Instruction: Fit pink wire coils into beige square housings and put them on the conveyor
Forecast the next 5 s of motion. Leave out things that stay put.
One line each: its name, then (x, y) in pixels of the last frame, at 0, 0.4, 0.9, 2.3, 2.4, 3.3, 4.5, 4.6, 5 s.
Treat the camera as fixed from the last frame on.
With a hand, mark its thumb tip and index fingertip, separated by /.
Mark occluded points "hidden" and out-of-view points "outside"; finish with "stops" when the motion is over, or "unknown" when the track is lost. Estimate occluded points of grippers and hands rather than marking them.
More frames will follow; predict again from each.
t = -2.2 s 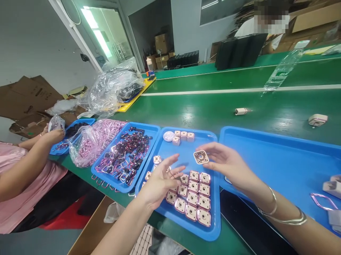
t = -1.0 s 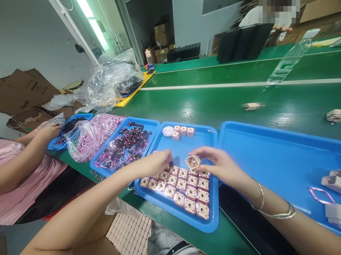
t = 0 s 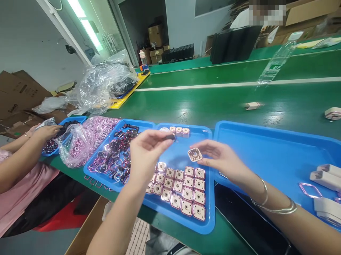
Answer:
beige square housing: (195, 154) (193, 159) (193, 159) (188, 164) (188, 164) (188, 164) (167, 164) (148, 184) (151, 196)
black insert with pink wire: (170, 137) (189, 156) (190, 160) (188, 164) (190, 163) (190, 161) (188, 156) (179, 169) (179, 179)
left hand: (173, 139)/(169, 135) (190, 158)/(185, 156) (191, 163)/(187, 163) (188, 169)/(186, 168) (189, 168)/(188, 167) (189, 163)/(190, 162) (149, 178)/(146, 174) (164, 189)/(159, 176) (180, 189)/(175, 181)
right hand: (194, 161)/(192, 150) (193, 165)/(191, 152) (194, 165)/(191, 152) (194, 169)/(191, 156) (194, 169)/(191, 156) (195, 166)/(191, 157) (189, 161)/(185, 151) (183, 173)/(177, 161) (182, 184)/(179, 169)

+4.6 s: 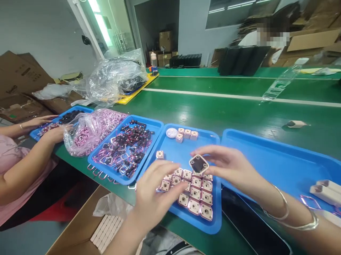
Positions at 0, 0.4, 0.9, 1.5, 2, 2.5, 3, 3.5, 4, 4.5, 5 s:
beige square housing: (199, 164) (198, 175) (199, 175) (224, 149) (252, 120) stops
black insert with pink wire: (198, 164) (197, 174) (198, 174) hidden hidden hidden hidden hidden hidden hidden hidden
beige square housing: (207, 176) (207, 176) (207, 176) (207, 176) (208, 175) (216, 165) (205, 172) (208, 175) (205, 173) (205, 174) (206, 180)
black insert with pink wire: hidden hidden hidden hidden hidden hidden (185, 164) (203, 174) (204, 179) (205, 190) (206, 203)
left hand: (182, 182)/(179, 169) (200, 182)/(194, 175) (198, 177)/(196, 174) (152, 165)/(150, 155) (121, 165)/(120, 160) (130, 146)/(128, 146) (177, 173)/(183, 168) (192, 187)/(202, 183) (197, 191)/(202, 187) (205, 206)/(208, 204) (205, 205)/(208, 210)
right hand: (201, 169)/(196, 156) (199, 179)/(196, 165) (200, 176)/(196, 167) (225, 117)/(227, 119) (206, 181)/(196, 173) (220, 160)/(214, 159) (212, 171)/(202, 162) (215, 174)/(203, 163) (212, 174)/(202, 162) (213, 173)/(201, 164) (202, 173)/(195, 174)

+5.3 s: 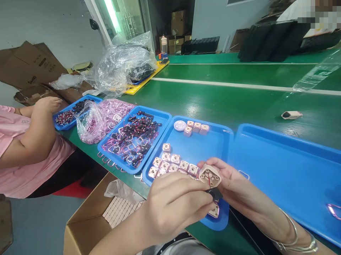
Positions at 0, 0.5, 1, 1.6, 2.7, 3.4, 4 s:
black insert with pink wire: (215, 194) (206, 180) (204, 179) (205, 179) (200, 178) (206, 178) (201, 177)
left hand: (212, 204)/(213, 199) (204, 193)/(207, 189) (204, 189)/(207, 187) (203, 186)/(207, 186) (193, 181)/(201, 179) (200, 183)/(207, 179) (201, 182)/(201, 181)
right hand: (216, 176)/(206, 165) (218, 177)/(202, 169) (213, 176)/(200, 168) (213, 177)/(201, 169) (208, 175)/(198, 169) (211, 174)/(201, 167) (207, 176)/(198, 168)

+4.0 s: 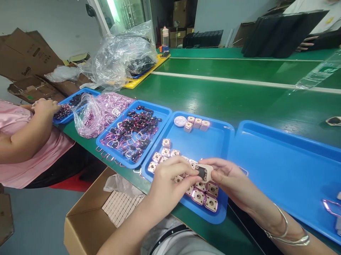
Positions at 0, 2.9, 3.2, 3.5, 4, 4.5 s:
beige square housing: (204, 173) (321, 114) stops
beige square housing: hidden hidden hidden (284, 140) (237, 155) (245, 167)
left hand: (201, 178)/(201, 176) (132, 139)/(131, 136) (146, 124)/(144, 120) (143, 110)/(140, 109) (142, 111)/(140, 113) (203, 147)/(199, 140)

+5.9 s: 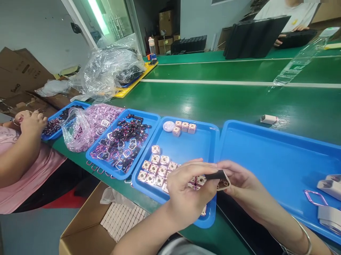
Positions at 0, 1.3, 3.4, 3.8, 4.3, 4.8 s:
beige square housing: (222, 181) (213, 176) (240, 115) stops
black insert with pink wire: (215, 175) (216, 184) hidden hidden hidden hidden
beige square housing: (192, 128) (192, 128) (192, 128) (200, 134) (205, 161) (206, 162)
left hand: (220, 179)/(221, 173) (217, 187)/(218, 181) (103, 175)/(104, 170) (128, 152)/(125, 154) (130, 148)/(129, 144) (126, 146)/(127, 142)
right hand: (222, 187)/(214, 169) (215, 181)/(210, 166) unknown

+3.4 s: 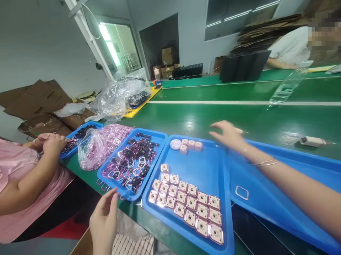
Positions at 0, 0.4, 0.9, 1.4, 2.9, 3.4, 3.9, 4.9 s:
beige square housing: (198, 146) (208, 154) (215, 184) (226, 180) (231, 169) (222, 178) (223, 179) (217, 191)
left hand: (117, 193)/(116, 188) (138, 170)/(135, 171) (141, 165)/(140, 161) (137, 163)/(138, 159) unknown

